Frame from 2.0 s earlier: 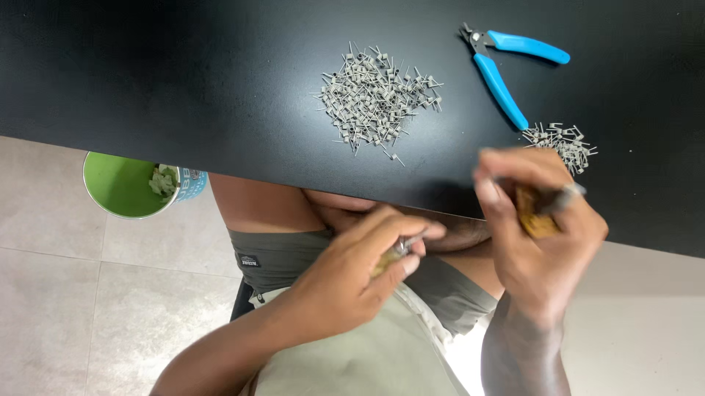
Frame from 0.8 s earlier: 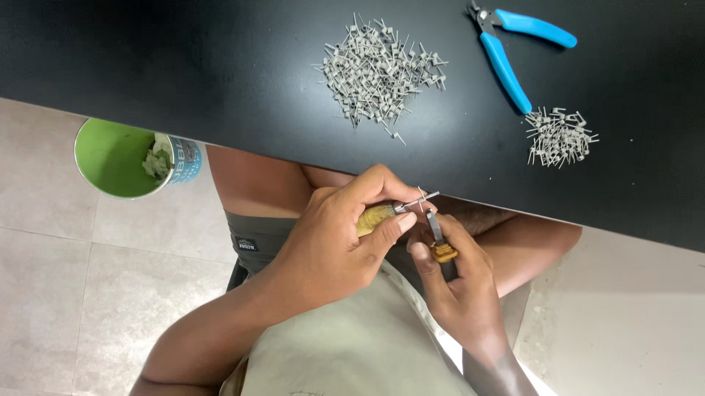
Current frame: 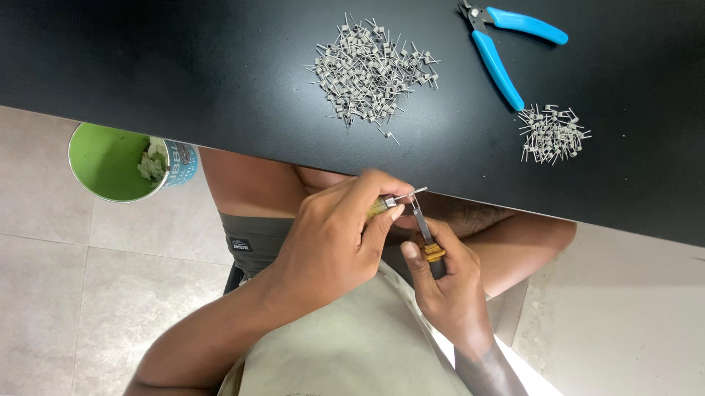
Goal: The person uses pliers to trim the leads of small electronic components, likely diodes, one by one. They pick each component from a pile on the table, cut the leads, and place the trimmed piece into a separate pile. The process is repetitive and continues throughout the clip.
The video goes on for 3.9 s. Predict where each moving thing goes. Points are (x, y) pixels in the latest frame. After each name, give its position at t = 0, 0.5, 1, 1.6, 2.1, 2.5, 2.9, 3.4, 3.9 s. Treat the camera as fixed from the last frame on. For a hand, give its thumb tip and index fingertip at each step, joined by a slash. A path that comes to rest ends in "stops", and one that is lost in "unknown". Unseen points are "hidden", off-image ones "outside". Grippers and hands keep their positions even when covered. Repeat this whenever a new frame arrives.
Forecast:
yellow-handled pliers: (432, 251) (447, 257) (448, 263) (466, 303) (477, 307) (526, 267) (452, 269) (455, 263) (469, 262)
wooden-handled metal rod tool: (381, 205) (397, 215) (384, 227) (397, 294) (408, 352) (421, 283) (433, 217) (429, 212) (407, 247)
small metal coil with leads: (412, 196) (423, 210) (430, 220) (419, 285) (408, 353) (420, 284) (431, 224) (426, 216) (430, 230)
left hand: (391, 206)/(402, 193) (409, 220)/(412, 213) (428, 215)/(407, 232) (430, 272)/(418, 282) (419, 340)/(388, 373) (444, 265)/(454, 287) (424, 222)/(422, 239) (421, 214)/(414, 242) (424, 214)/(421, 262)
right hand: (408, 244)/(403, 222) (420, 250)/(415, 230) (422, 254)/(420, 237) (433, 296)/(430, 274) (461, 295)/(435, 286) (485, 261)/(475, 235) (428, 256)/(424, 228) (430, 249)/(427, 231) (441, 250)/(436, 235)

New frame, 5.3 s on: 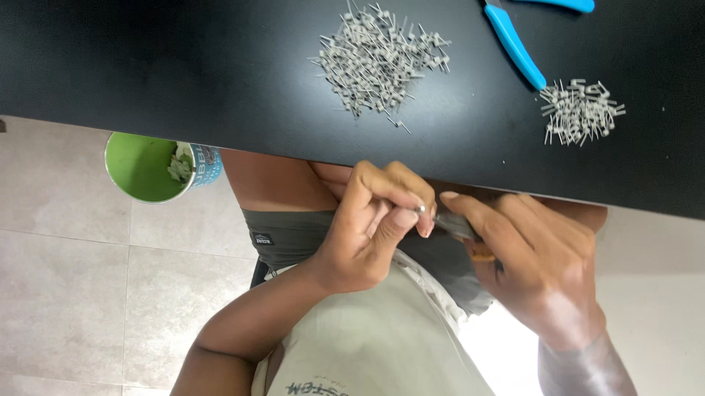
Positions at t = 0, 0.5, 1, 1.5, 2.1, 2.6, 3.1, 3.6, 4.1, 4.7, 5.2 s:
yellow-handled pliers: (477, 246) (449, 260) (445, 248) (445, 250) (447, 252) (460, 256) (436, 281) (431, 283) (434, 287) (437, 280) (438, 256)
wooden-handled metal rod tool: (422, 209) (388, 229) (378, 251) (381, 257) (386, 262) (387, 266) (387, 270) (378, 266) (365, 292) (377, 289) (375, 202)
small metal coil with leads: (424, 210) (391, 227) (380, 246) (383, 254) (388, 257) (389, 262) (390, 263) (382, 259) (367, 287) (378, 286) (412, 192)
left hand: (404, 213)/(408, 206) (369, 221)/(377, 219) (362, 239)/(377, 244) (365, 249)/(377, 248) (372, 247)/(378, 250) (377, 252)/(382, 251) (381, 254)/(375, 258) (368, 247)/(367, 253) (355, 275)/(361, 274) (370, 269)/(371, 276) (420, 180)/(398, 200)
right hand: (481, 211)/(447, 197) (473, 228)/(430, 203) (452, 224)/(416, 199) (434, 226)/(410, 204) (425, 225)/(411, 206) (464, 254)/(435, 208) (450, 252)/(414, 223) (434, 254)/(407, 230) (423, 280)/(403, 245) (436, 251)/(413, 240) (412, 258)/(412, 226)

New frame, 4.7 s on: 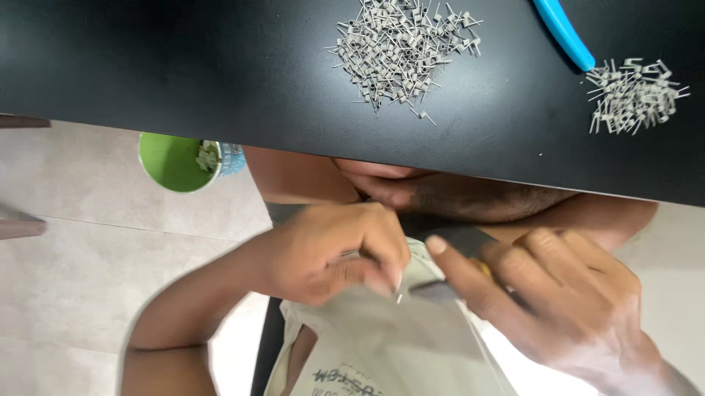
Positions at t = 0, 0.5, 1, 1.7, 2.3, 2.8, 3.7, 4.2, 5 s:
yellow-handled pliers: (465, 286) (471, 255) (460, 248) (457, 249) (458, 255) (585, 200) (634, 134) stops
blue-handled cutters: (564, 18) (564, 18) (564, 18) (564, 18) (564, 18) (564, 18) outside (549, 125) (553, 123)
wooden-handled metal rod tool: (399, 297) (398, 202) (443, 199) (440, 198) (435, 205) (455, 195) (499, 163) (505, 161) (512, 146)
small metal coil with leads: (400, 295) (439, 192) (444, 203) (438, 202) (434, 209) (454, 201) (509, 96) (522, 75) (536, 59)
left hand: (392, 276)/(392, 283) (447, 179)/(422, 200) (444, 193)/(421, 211) (439, 192)/(416, 208) (431, 202)/(407, 212) (443, 196)/(439, 207) (487, 108)/(482, 113) (501, 95)/(494, 97) (516, 77)/(505, 83)
right hand: (465, 255)/(439, 243) (437, 259)/(438, 224) (427, 250)/(429, 221) (426, 243)/(427, 222) (425, 249)/(427, 226) (550, 203)/(575, 165) outside/(680, 83) (588, 148)/(495, 135) (592, 146)/(501, 118)

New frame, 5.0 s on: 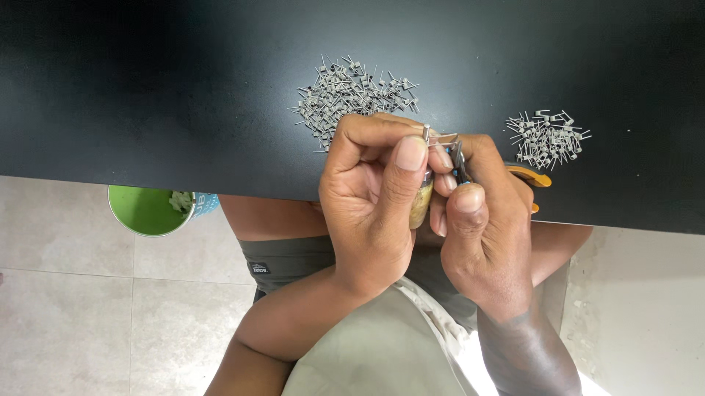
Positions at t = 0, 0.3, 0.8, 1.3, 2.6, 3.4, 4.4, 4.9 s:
yellow-handled pliers: (523, 176) (523, 176) (523, 176) (523, 176) (523, 176) (479, 176) (457, 177) (456, 178)
blue-handled cutters: (462, 174) (464, 180) (468, 181) (468, 181) (480, 55) stops
wooden-handled metal rod tool: (422, 198) (426, 201) (433, 201) (434, 200) (413, 216) (411, 226) (408, 212) (403, 216)
small metal coil with leads: (430, 135) (434, 140) (444, 140) (445, 141) hidden hidden hidden hidden
left hand: (415, 150)/(414, 150) (419, 153)/(417, 153) (428, 151)/(426, 155) (430, 152)/(429, 154) (450, 202)/(446, 223) (450, 224)/(435, 238) (442, 206)/(448, 219) (438, 211)/(448, 227)
right hand: (472, 198)/(428, 168) (474, 206)/(433, 173) (481, 202)/(439, 179) (480, 200)/(445, 193) (455, 77)/(485, 37) (479, 177)/(474, 143) (436, 189)/(445, 140) (456, 172)/(446, 141)

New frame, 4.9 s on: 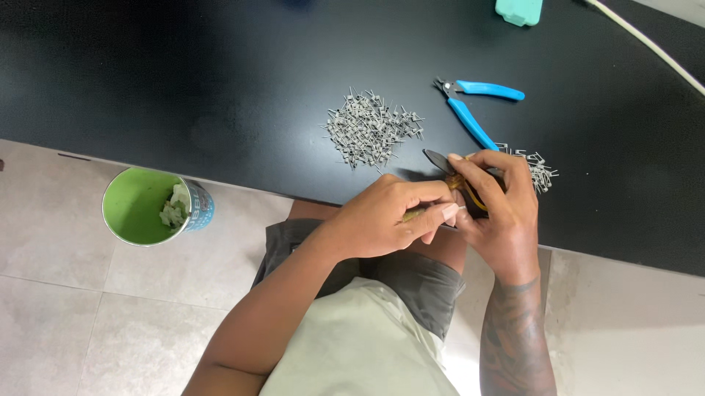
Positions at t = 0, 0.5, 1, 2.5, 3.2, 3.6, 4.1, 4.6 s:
yellow-handled pliers: (459, 184) (464, 185) (466, 185) (489, 167) (418, 172) (485, 154) (518, 196) (510, 201)
wooden-handled metal rod tool: (414, 213) (415, 214) (418, 212) (411, 233) (405, 243) (412, 237) (420, 199) (415, 212)
small metal coil with leads: (386, 175) (386, 175) (386, 175) (386, 175) (383, 173) (403, 182) (430, 193) (460, 206)
left hand: (444, 210)/(450, 225) (446, 209)/(445, 225) (446, 209)/(442, 225) (440, 231)/(442, 241) (433, 250)/(435, 259) (445, 240)/(435, 247) (432, 200)/(458, 169) (440, 218)/(455, 194)
right hand: (456, 186)/(451, 158) (457, 186)/(453, 159) (460, 189)/(457, 160) (489, 183)/(495, 145) (393, 168)/(393, 169) (445, 155)/(434, 157) (473, 192)/(476, 184) (459, 208)/(480, 203)

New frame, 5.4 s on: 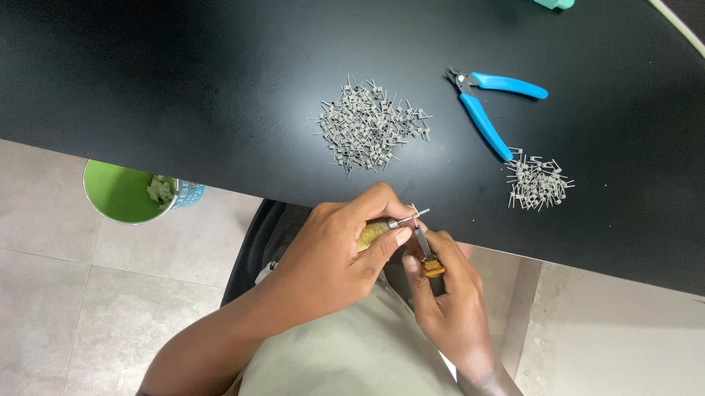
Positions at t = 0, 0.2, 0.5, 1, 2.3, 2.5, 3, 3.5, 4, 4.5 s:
yellow-handled pliers: (432, 265) (431, 265) (430, 266) (432, 270) (447, 293) (449, 289) (483, 316) (525, 280) (468, 274) (478, 266)
wooden-handled metal rod tool: (378, 231) (378, 229) (378, 230) (390, 223) (374, 249) (373, 243) (416, 342) (433, 277) (448, 218) (451, 214)
small metal coil with leads: (416, 215) (417, 214) (416, 217) (413, 216) (423, 245) (422, 238) (417, 344) (434, 278) (448, 224) (448, 218)
left hand: (404, 228)/(404, 224) (403, 230)/(402, 226) (402, 229)/(402, 225) (394, 224)/(403, 222) (417, 239)/(408, 270) (416, 234)/(411, 260) (428, 329)/(391, 368) (455, 302)/(445, 336) (438, 225)/(438, 239) (441, 213)/(429, 249)
right hand: (411, 258)/(411, 230) (409, 259)/(408, 230) (407, 260)/(406, 233) (408, 261)/(401, 241) (424, 278)/(419, 256) (425, 277)/(423, 249) (485, 307)/(449, 280) (528, 257)/(467, 241) (443, 252)/(437, 232) (455, 243)/(448, 228)

